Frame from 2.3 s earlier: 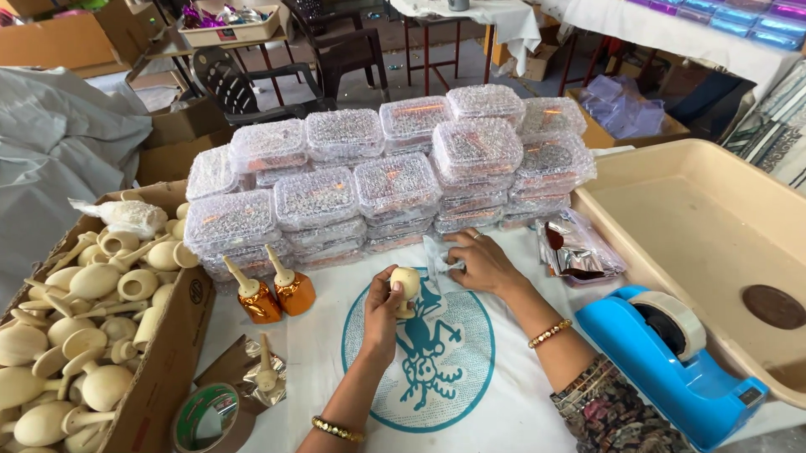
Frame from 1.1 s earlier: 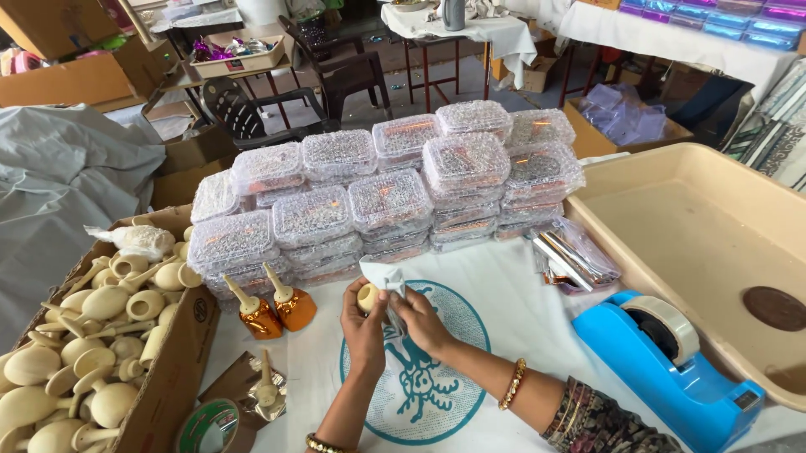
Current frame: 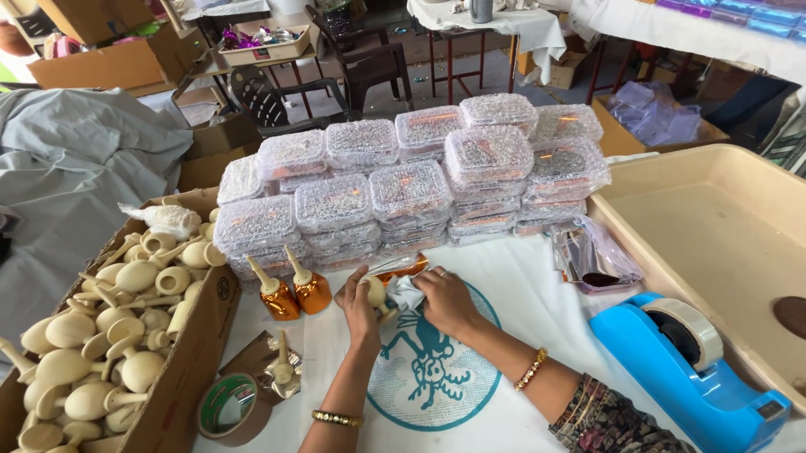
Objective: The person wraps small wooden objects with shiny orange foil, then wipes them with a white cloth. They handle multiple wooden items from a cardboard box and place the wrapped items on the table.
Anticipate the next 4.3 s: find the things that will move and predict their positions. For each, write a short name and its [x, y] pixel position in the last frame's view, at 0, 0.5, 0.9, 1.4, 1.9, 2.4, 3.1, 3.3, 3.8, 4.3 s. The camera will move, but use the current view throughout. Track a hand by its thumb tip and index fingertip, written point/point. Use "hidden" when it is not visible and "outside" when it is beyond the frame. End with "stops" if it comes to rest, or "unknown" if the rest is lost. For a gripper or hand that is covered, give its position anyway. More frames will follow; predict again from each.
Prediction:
white wiping cloth: [404, 296] [422, 314] [424, 321] stops
shiny orange foil sheet: [402, 267] [402, 267] [418, 259] [437, 249] [518, 229] [619, 245] [588, 253] [591, 251] [602, 241] [593, 249]
plastic packet of foil sheets: [594, 257] [594, 257] [594, 257] [594, 257] [594, 257] [639, 259] [610, 258] [610, 257] [612, 251] [605, 253]
left hand: [362, 283]/[362, 269] [375, 281]/[382, 268] [381, 284]/[385, 270] [384, 286]/[370, 264] [555, 291]/[554, 263] [631, 301]/[633, 275] [573, 245]/[573, 246] [582, 268]/[577, 245] [598, 252]/[579, 220] [580, 244]/[577, 231]
right hand: [429, 299]/[414, 284] [415, 329]/[424, 307] [412, 275]/[381, 257] [456, 257]/[457, 253] [540, 241]/[546, 240] [626, 239]/[620, 223] [626, 284]/[601, 259] [631, 282]/[608, 242] [636, 274]/[612, 241] [643, 281]/[613, 258]

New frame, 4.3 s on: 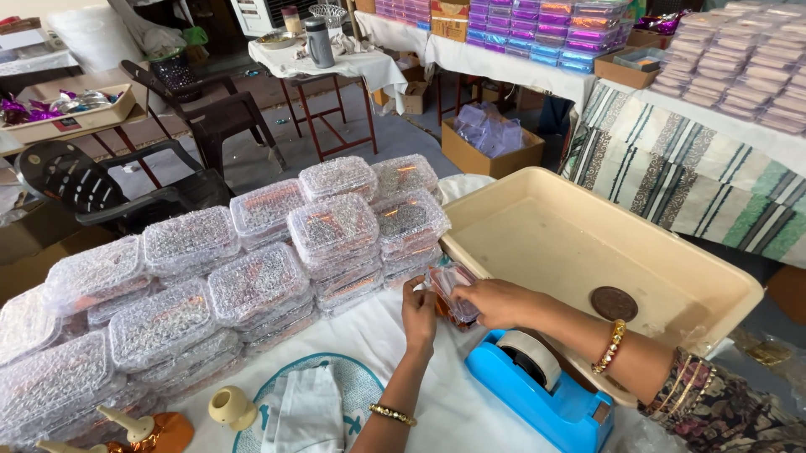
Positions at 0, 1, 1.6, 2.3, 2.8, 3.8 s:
white wiping cloth: [305, 409] [305, 409] [305, 409] [305, 409] [305, 409] [276, 444]
shiny orange foil sheet: [438, 299] hidden hidden hidden hidden [415, 338]
round brown disc: [613, 303] [613, 303] [613, 303] [465, 288] [464, 300] [464, 300]
left hand: [432, 292]/[427, 278] [443, 327]/[456, 300] [437, 332]/[449, 301] [441, 328]/[451, 302] [401, 308]/[412, 285] [280, 448]/[300, 424]
right hand: [484, 320]/[458, 302] [578, 440]/[615, 374] [644, 327]/[649, 301] [481, 304]/[446, 275] [444, 300]/[401, 255] [259, 421]/[233, 384]

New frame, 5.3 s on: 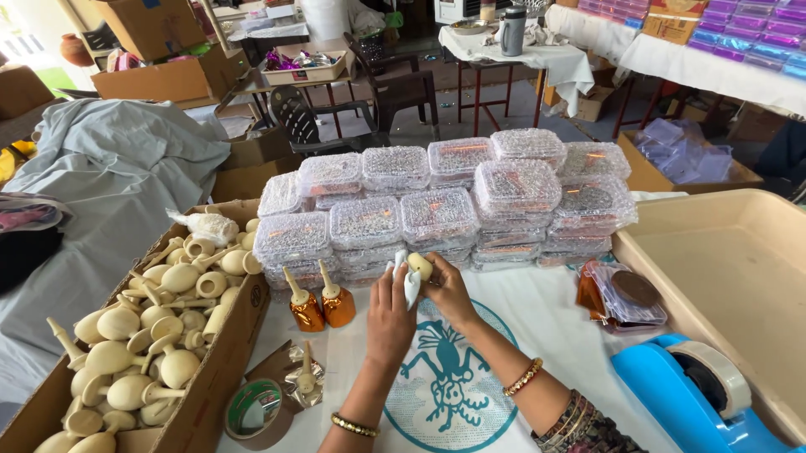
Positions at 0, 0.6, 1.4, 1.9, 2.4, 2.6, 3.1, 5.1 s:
goblet-shaped wooden piece: [419, 267] [415, 279] [417, 288] [418, 293] [425, 286] [421, 286] hidden [429, 281]
white wiping cloth: [407, 279] [411, 291] [420, 302] [405, 301] [414, 295] stops
wooden stopper with pointed stem: [306, 374] [306, 374] [306, 374] [306, 374] [306, 374] [306, 374] [306, 374] [287, 386]
left hand: [416, 295]/[402, 264] [394, 304]/[394, 266] [417, 318]/[407, 281] [425, 317]/[415, 285] [422, 312]/[407, 274] [427, 320]/[411, 280] [420, 316]/[407, 280] [385, 302]/[376, 301]
right hand: [414, 280]/[416, 267] [415, 296]/[407, 284] [417, 304]/[409, 294] [423, 304]/[416, 296] [417, 296]/[411, 288] [421, 297]/[415, 293] [417, 299]/[412, 296] [317, 379]/[298, 374]

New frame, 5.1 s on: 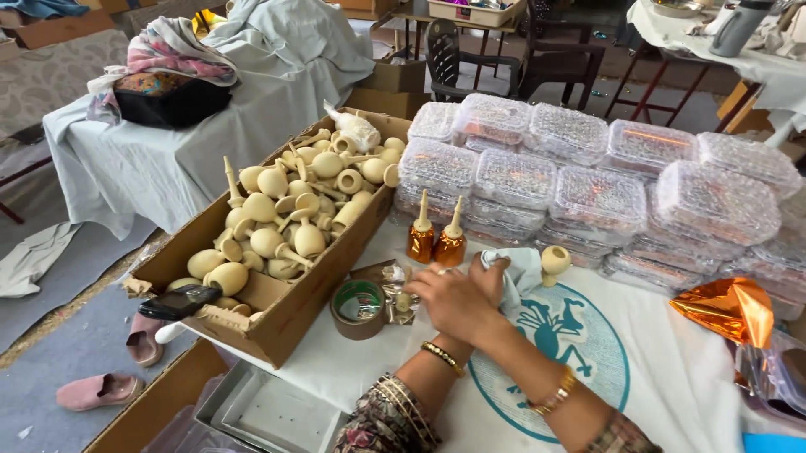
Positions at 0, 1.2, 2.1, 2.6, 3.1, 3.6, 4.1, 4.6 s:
goblet-shaped wooden piece: [554, 263] [554, 263] [554, 263] [572, 258] [560, 259] stops
white wiping cloth: [516, 273] [503, 274] [516, 271] [515, 258] [545, 281] [549, 288] [554, 287] [557, 290]
wooden stopper with pointed stem: [404, 296] hidden hidden [524, 238] hidden hidden hidden hidden
left hand: [495, 263]/[486, 258] [493, 235]/[503, 261] [490, 233]/[499, 251] [525, 270]/[527, 246] [538, 291]/[547, 270] [537, 289]/[548, 273] [539, 294]/[552, 273] [541, 294]/[555, 276]
right hand: [428, 302]/[413, 290] [517, 296]/[527, 290] [525, 294]/[525, 292] [567, 273]/[574, 261] [562, 279]/[565, 260] [559, 280]/[556, 268] [568, 287]/[564, 264] [566, 278]/[563, 263]

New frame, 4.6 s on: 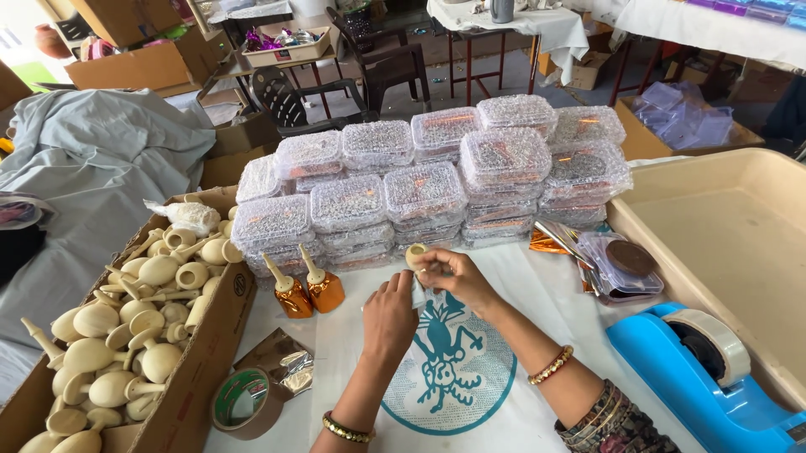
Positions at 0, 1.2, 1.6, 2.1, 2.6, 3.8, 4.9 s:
white wiping cloth: [417, 293] [417, 294] [418, 291] [415, 298] [412, 291] [386, 285] [339, 309]
shiny orange foil sheet: [554, 239] [554, 239] [554, 239] [554, 239] [554, 239] [500, 192] [437, 301]
wooden stopper with pointed stem: hidden hidden hidden hidden hidden [405, 310] [399, 336]
left hand: [407, 304]/[409, 282] [405, 303]/[406, 282] [408, 306]/[405, 280] [407, 308]/[409, 281] [406, 306]/[408, 278] [380, 298]/[383, 273] [429, 308]/[427, 274]
right hand: [419, 279]/[414, 266] [416, 279]/[413, 270] [417, 275]/[415, 268] [414, 287]/[412, 272] [420, 290]/[414, 267] [490, 214]/[491, 215] [451, 270]/[448, 267]

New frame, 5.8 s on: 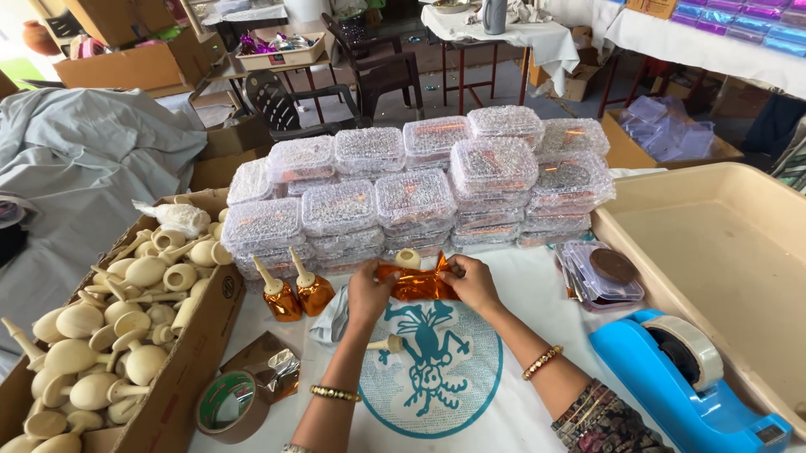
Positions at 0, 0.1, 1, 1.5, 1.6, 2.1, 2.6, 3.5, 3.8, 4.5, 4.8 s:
shiny orange foil sheet: [418, 282] [415, 272] [411, 283] [426, 280] [419, 282] [422, 274] [419, 270] [416, 262] [408, 266] [415, 262] [416, 263]
left hand: [397, 276]/[390, 271] [398, 270]/[391, 265] [397, 271]/[385, 270] [396, 291]/[389, 269] [391, 288]/[384, 268] [384, 281]/[396, 275] [380, 280]/[388, 267] [383, 267]/[379, 264] [381, 269]/[382, 269] [391, 265]/[391, 258] [394, 263]/[400, 255]
right hand: [440, 273]/[442, 271] [440, 273]/[442, 269] [435, 284]/[429, 281] [434, 284]/[436, 272] [437, 284]/[438, 270] [439, 280]/[434, 267] [439, 271]/[442, 238] [440, 266]/[449, 231] [438, 265]/[449, 228] [433, 261]/[442, 237] [432, 260]/[439, 242]

